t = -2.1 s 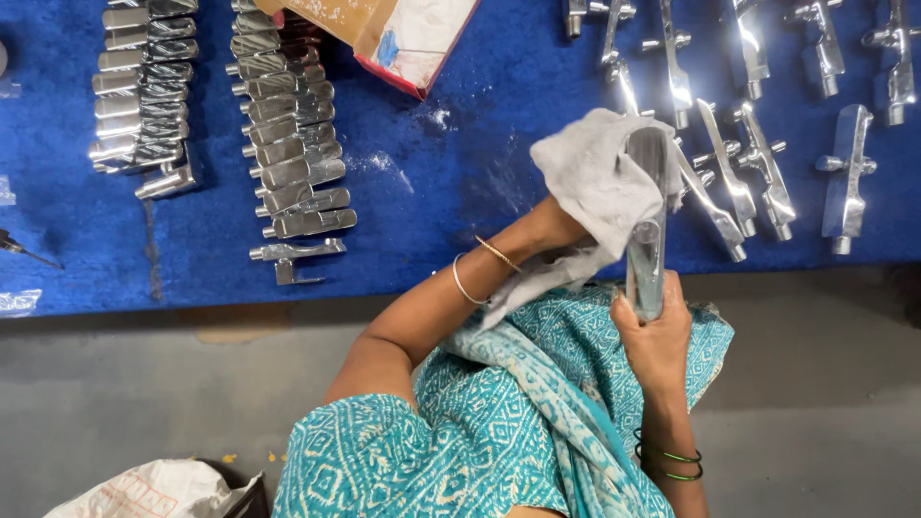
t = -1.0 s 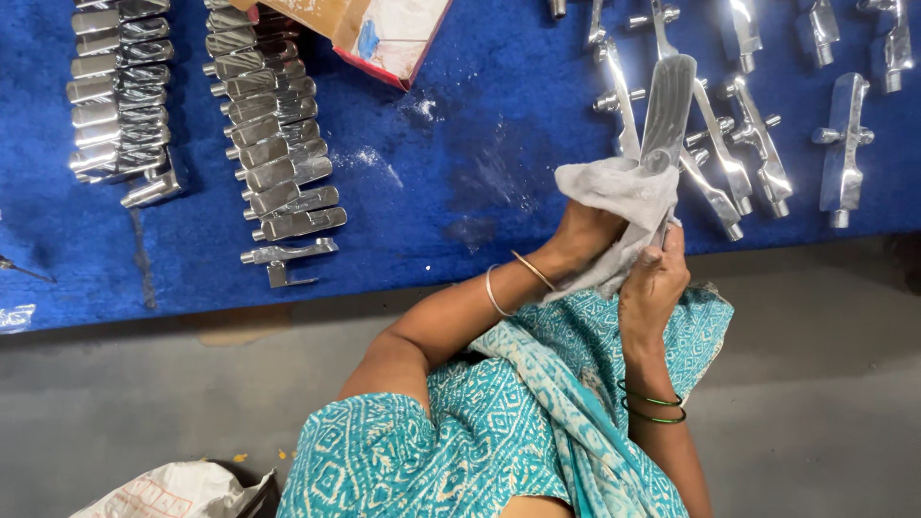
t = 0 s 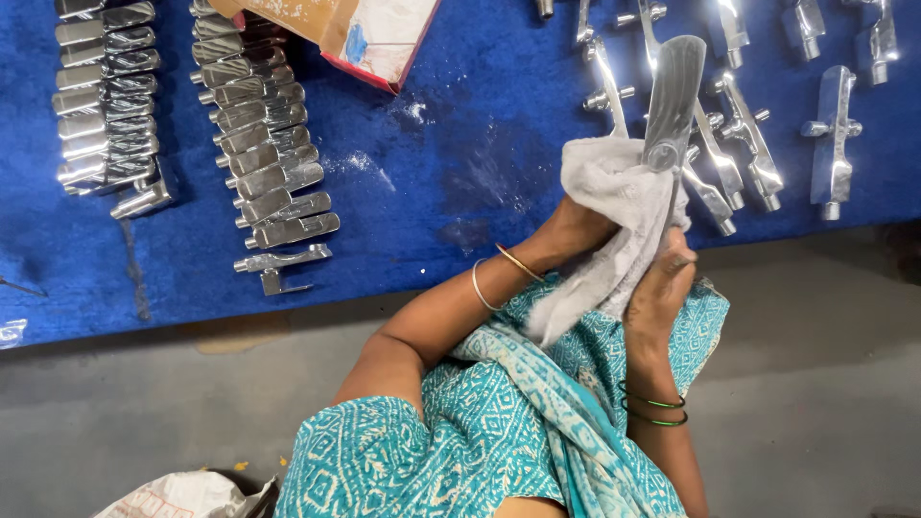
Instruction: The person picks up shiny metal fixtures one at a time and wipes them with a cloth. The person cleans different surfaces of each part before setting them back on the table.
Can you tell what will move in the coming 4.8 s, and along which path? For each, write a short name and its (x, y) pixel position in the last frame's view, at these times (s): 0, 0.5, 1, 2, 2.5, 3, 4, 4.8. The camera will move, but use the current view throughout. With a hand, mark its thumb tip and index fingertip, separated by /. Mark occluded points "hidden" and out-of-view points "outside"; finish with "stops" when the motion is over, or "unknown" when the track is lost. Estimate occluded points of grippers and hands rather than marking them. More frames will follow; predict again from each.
light grey cloth: (619, 209) (583, 199) (481, 171) (491, 167) (462, 111) (557, 115) (559, 117) (534, 66)
chrome tap fixture: (666, 144) (781, 134) outside (875, 167) stops
chrome tap fixture: (607, 92) (607, 92) (607, 92) (607, 92) (577, 133) (572, 195) (588, 186) (586, 166)
left hand: (636, 190)/(640, 172) (608, 169)/(614, 155) (502, 145)/(499, 140) (507, 145)/(502, 135) (483, 132)/(487, 113) (568, 173)/(571, 129) (566, 179)/(570, 128) (532, 101)/(531, 64)
right hand: (688, 258)/(645, 215) (694, 240)/(643, 241) (892, 169)/(888, 192) (681, 199)/(717, 196) (581, 196)/(600, 202) (564, 231)/(585, 241) (560, 234)/(579, 244) (595, 214)/(585, 237)

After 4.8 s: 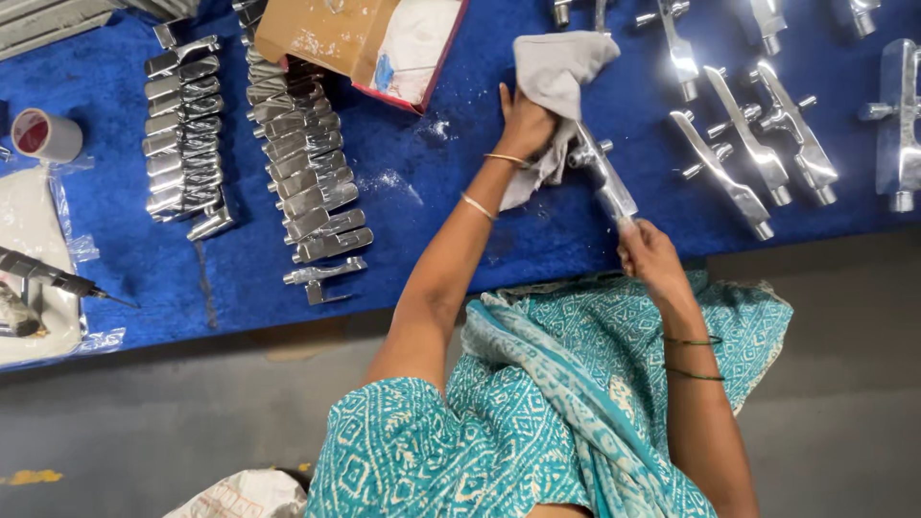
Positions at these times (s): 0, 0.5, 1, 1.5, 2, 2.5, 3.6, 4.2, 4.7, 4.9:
light grey cloth: (557, 79) (492, 103) (575, 137) (585, 151) (567, 120) (471, 122) (625, 195) (631, 199) (538, 151) (522, 145)
chrome tap fixture: (600, 170) (579, 170) (592, 207) (576, 181) (587, 197) (575, 160) (663, 121) (680, 146) (543, 236) (538, 235)
left hand: (558, 112)/(554, 78) (483, 131)/(472, 96) (580, 201)/(580, 158) (590, 193)/(590, 148) (578, 165)/(576, 124) (487, 140)/(487, 114) (655, 195)/(659, 177) (652, 178)/(656, 164) (539, 150)/(536, 136) (528, 136)/(524, 124)
right hand: (627, 217)/(621, 242) (611, 219)/(634, 216) (599, 238)/(621, 242) (594, 244)/(618, 247) (594, 239)/(618, 246) (597, 215)/(608, 228) (634, 255)/(625, 252) (648, 269)/(643, 281) (541, 298)/(541, 288) (532, 301)/(533, 283)

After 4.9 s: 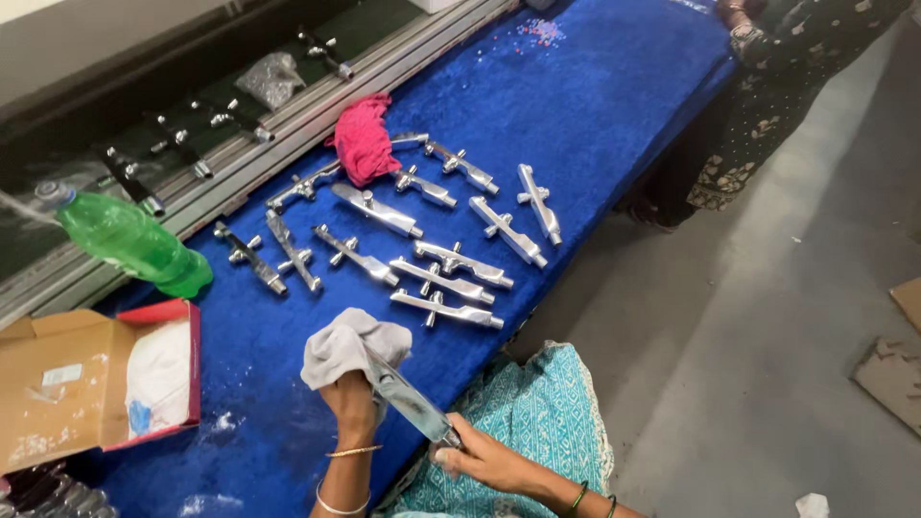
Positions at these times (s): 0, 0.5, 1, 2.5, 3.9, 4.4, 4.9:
light grey cloth: (354, 345) (374, 353) (385, 360) (380, 390) (365, 362) stops
chrome tap fixture: (406, 399) (434, 384) (432, 394) (447, 418) (591, 159) (584, 171) (584, 171)
left hand: (353, 337)/(347, 331) (388, 349)/(385, 341) (392, 358)/(388, 348) (393, 376)/(398, 369) (368, 352)/(359, 342) stops
right hand: (435, 453)/(431, 438) (449, 419)/(440, 410) (448, 428)/(437, 422) (481, 452)/(474, 451) (585, 195)/(606, 191) (677, 277)/(689, 281) (584, 341)/(588, 334)

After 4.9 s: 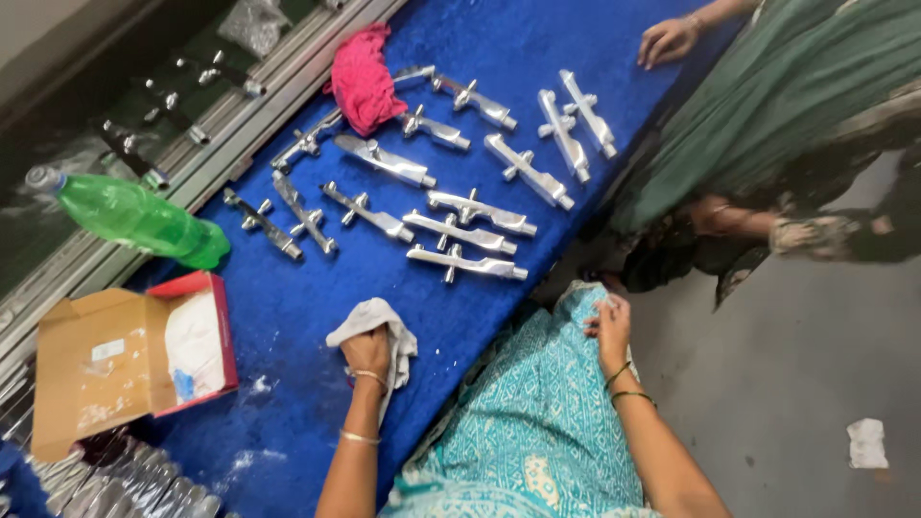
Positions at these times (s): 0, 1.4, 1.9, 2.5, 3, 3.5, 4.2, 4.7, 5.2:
light grey cloth: (380, 331) (371, 321) (375, 328) (446, 285) (415, 278) (395, 295) (401, 304) (404, 301) (424, 310)
chrome tap fixture: (466, 265) (466, 265) (480, 261) (465, 306) (462, 301) (449, 315) (457, 321) (461, 317) (473, 317)
left hand: (386, 320)/(372, 308) (381, 338)/(378, 320) (387, 344)/(382, 325) (470, 313)/(452, 281) (447, 304)/(430, 279) (427, 318)/(415, 293) (435, 322)/(417, 296) (437, 321)/(422, 296) (458, 339)/(448, 314)
right hand: (605, 299)/(610, 291) (607, 299)/(610, 288) (557, 273)/(570, 260) (508, 327)/(525, 316) (509, 337)/(526, 327) (474, 349)/(489, 339) (468, 347)/(484, 336) (472, 346)/(488, 334) (474, 337)/(488, 331)

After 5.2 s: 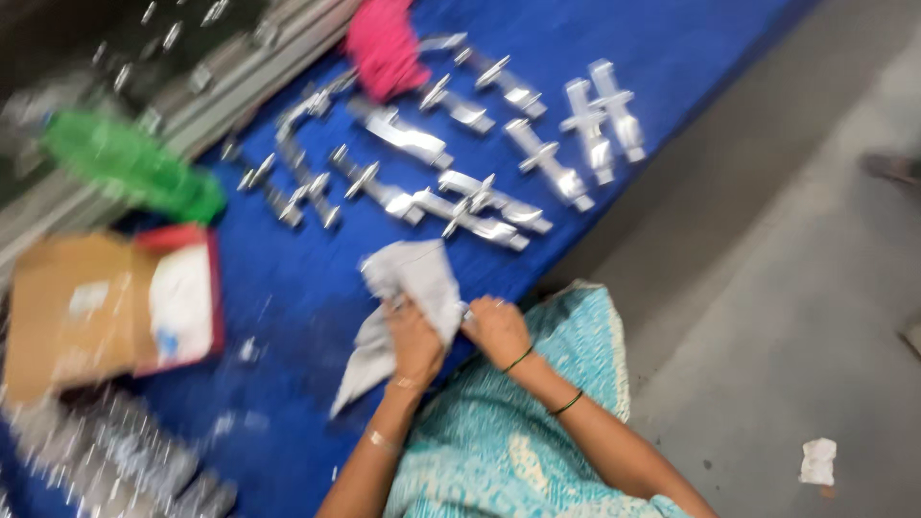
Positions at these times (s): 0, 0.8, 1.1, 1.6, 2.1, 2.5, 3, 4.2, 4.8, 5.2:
light grey cloth: (409, 288) (409, 254) (430, 259) (410, 235) (432, 256) (421, 245) (434, 248) (443, 254) (436, 248) (435, 259)
chrome tap fixture: (463, 312) (486, 276) (503, 287) (487, 255) (482, 266) (489, 263) (510, 257) (521, 281) (508, 281) (527, 273)
left hand: (442, 323)/(435, 294) (421, 272)/(405, 244) (441, 285)/(421, 251) (413, 248)/(402, 226) (430, 264)/(429, 247) (419, 248)/(422, 231) (446, 268)/(444, 251) (465, 269)/(461, 248) (435, 251)/(436, 231) (463, 274)/(456, 254)
right hand: (460, 323)/(475, 317) (494, 319)/(516, 312) (499, 323)/(519, 315) (505, 308)/(525, 313) (509, 344)/(512, 366) (507, 367)/(510, 384) (522, 370)/(528, 378) (529, 386)/(540, 395) (533, 395)/(535, 405) (546, 374)/(568, 365)

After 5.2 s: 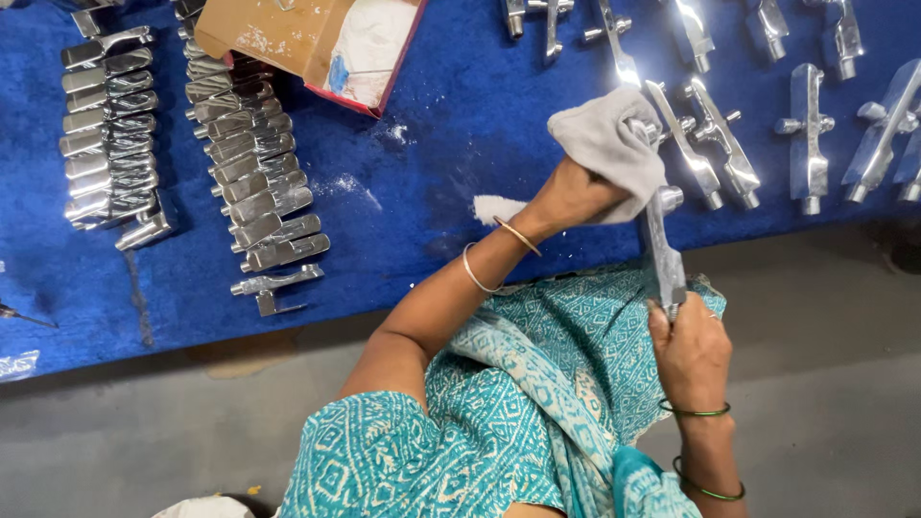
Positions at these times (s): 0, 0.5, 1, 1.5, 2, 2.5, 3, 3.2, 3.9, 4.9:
light grey cloth: (612, 144) (613, 157) (537, 156) (448, 157) (528, 213) (517, 192) (525, 191) (514, 138) (531, 180) (537, 189)
chrome tap fixture: (656, 216) (646, 214) (557, 237) (525, 210) (533, 230) (530, 240) (530, 245) (531, 214) (532, 247) (531, 254)
left hand: (634, 174)/(633, 152) (625, 174)/(632, 164) (558, 160)/(559, 154) (474, 129)/(474, 132) (554, 253)/(567, 207) (543, 241)/(554, 185) (551, 237)/(566, 179) (531, 201)/(541, 169) (554, 226)/(571, 179) (554, 235)/(575, 193)
right hand: (651, 308)/(674, 312) (619, 317)/(605, 333) (560, 306)/(548, 308) (554, 265)/(543, 289) (555, 252)/(534, 278) (542, 249)/(525, 275) (542, 249)/(526, 274) (543, 253)/(526, 276) stops

